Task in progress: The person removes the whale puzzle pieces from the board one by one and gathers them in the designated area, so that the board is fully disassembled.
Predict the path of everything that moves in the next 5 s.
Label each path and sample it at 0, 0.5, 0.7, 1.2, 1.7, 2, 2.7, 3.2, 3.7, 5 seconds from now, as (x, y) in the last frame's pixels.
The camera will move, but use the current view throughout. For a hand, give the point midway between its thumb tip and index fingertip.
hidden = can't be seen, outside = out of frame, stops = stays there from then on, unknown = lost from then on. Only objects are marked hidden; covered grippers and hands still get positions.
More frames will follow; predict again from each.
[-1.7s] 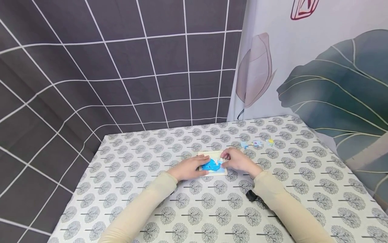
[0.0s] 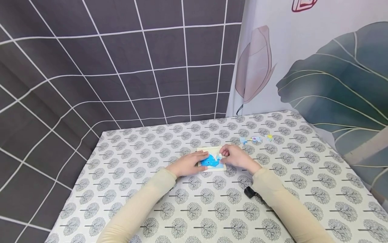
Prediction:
light blue whale tail puzzle piece: (219, 157) (219, 157) (219, 157) (219, 157) (219, 156) (219, 156) (223, 154) (238, 150) (256, 148) (271, 146)
right hand: (223, 159) (223, 158) (223, 158) (223, 159) (223, 157) (223, 157) (229, 154) (244, 149) (261, 146) (279, 144)

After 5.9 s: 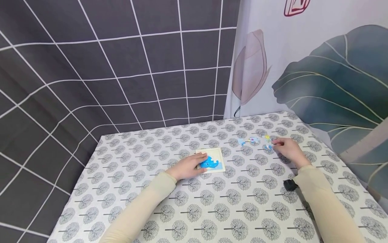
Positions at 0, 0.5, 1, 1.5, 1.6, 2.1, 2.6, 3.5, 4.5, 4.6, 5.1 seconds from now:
right hand: (276, 145) (277, 145) (277, 145) (277, 145) (277, 146) (277, 144) (275, 140) (238, 139) (219, 150) (218, 151) (214, 158)

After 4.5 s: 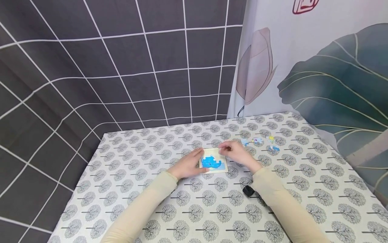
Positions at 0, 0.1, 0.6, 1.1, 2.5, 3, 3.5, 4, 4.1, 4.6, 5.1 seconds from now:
blue whale body puzzle piece: (212, 159) (212, 159) (212, 159) (212, 159) (212, 159) (212, 158) (212, 158) (212, 157) (215, 156) (235, 146) (254, 142)
right hand: (222, 150) (221, 152) (217, 158) (217, 160) (217, 160) (217, 160) (217, 159) (218, 155) (220, 153) (240, 143) (259, 139)

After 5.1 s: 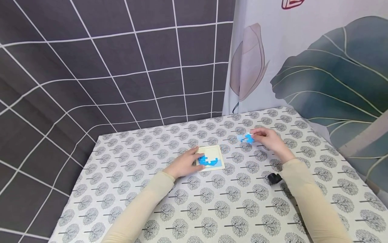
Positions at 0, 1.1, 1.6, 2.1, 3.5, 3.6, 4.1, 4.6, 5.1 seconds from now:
blue whale body puzzle piece: (249, 138) (257, 143) stops
right hand: (254, 135) (262, 139) (261, 141) (261, 142) (259, 139) (257, 139) (239, 140) (219, 146) (208, 153)

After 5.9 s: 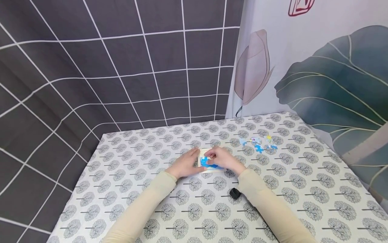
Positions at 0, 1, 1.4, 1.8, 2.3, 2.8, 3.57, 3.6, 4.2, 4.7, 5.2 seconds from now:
blue whale head puzzle piece: (205, 160) (205, 160) (206, 158) (213, 154) (228, 150) (241, 148) (246, 148) (246, 148) (246, 148) (246, 148) hidden
right hand: (208, 160) (208, 161) (209, 159) (217, 155) (233, 150) (244, 149) (250, 149) (250, 149) (250, 149) (249, 147) (242, 149)

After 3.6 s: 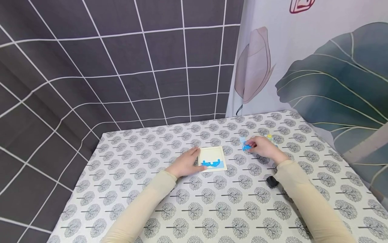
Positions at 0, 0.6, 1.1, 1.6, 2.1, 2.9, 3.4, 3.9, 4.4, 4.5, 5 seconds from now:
right hand: (250, 148) (250, 148) (250, 146) (242, 148) (233, 156) (226, 161) (224, 162) (224, 164) stops

